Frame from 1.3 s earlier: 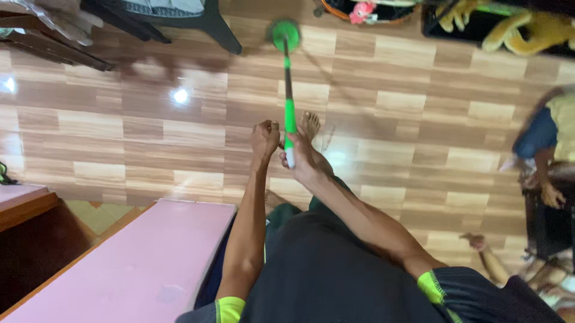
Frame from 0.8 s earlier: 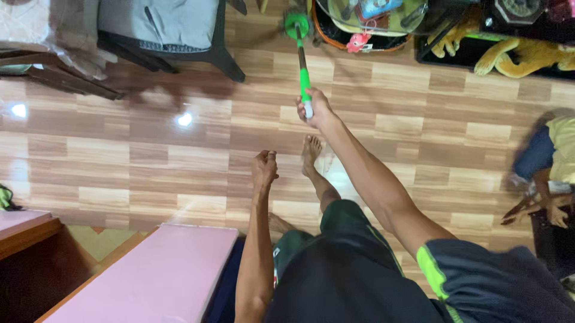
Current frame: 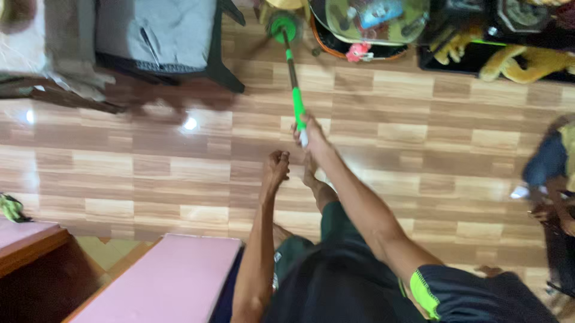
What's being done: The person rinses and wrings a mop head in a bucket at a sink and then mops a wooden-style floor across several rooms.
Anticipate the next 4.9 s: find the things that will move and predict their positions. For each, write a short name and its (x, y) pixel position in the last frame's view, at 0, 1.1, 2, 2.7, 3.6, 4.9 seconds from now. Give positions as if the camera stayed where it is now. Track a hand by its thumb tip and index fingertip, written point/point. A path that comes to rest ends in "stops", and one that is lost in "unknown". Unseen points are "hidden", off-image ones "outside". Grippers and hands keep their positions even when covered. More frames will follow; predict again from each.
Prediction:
green spin mop: (293, 76) (268, 96) (233, 163) (189, 100) (200, 156) (135, 164)
left hand: (286, 152)/(288, 157) (271, 185)/(276, 182) (258, 211)/(267, 207) (208, 175)/(217, 174) (214, 182)/(224, 183) (197, 210)/(205, 206)
right hand: (302, 111)/(295, 121) (291, 125)/(290, 120) (263, 183)/(258, 171) (223, 126)/(228, 122) (243, 187)/(244, 171) (179, 172)/(185, 172)

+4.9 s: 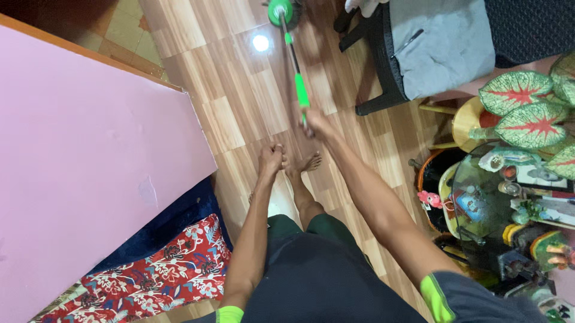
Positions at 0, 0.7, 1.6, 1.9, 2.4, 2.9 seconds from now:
green spin mop: (296, 63) (261, 101) (223, 157) (219, 133) (257, 168) (331, 289)
left hand: (280, 145)/(283, 148) (265, 148)/(271, 154) (231, 192)/(237, 191) (228, 188)/(231, 177) (274, 197)/(274, 173) (309, 300)/(325, 294)
right hand: (305, 110)/(301, 112) (278, 146)/(280, 133) (247, 213)/(252, 193) (243, 182)/(246, 163) (278, 219)/(283, 197) outside

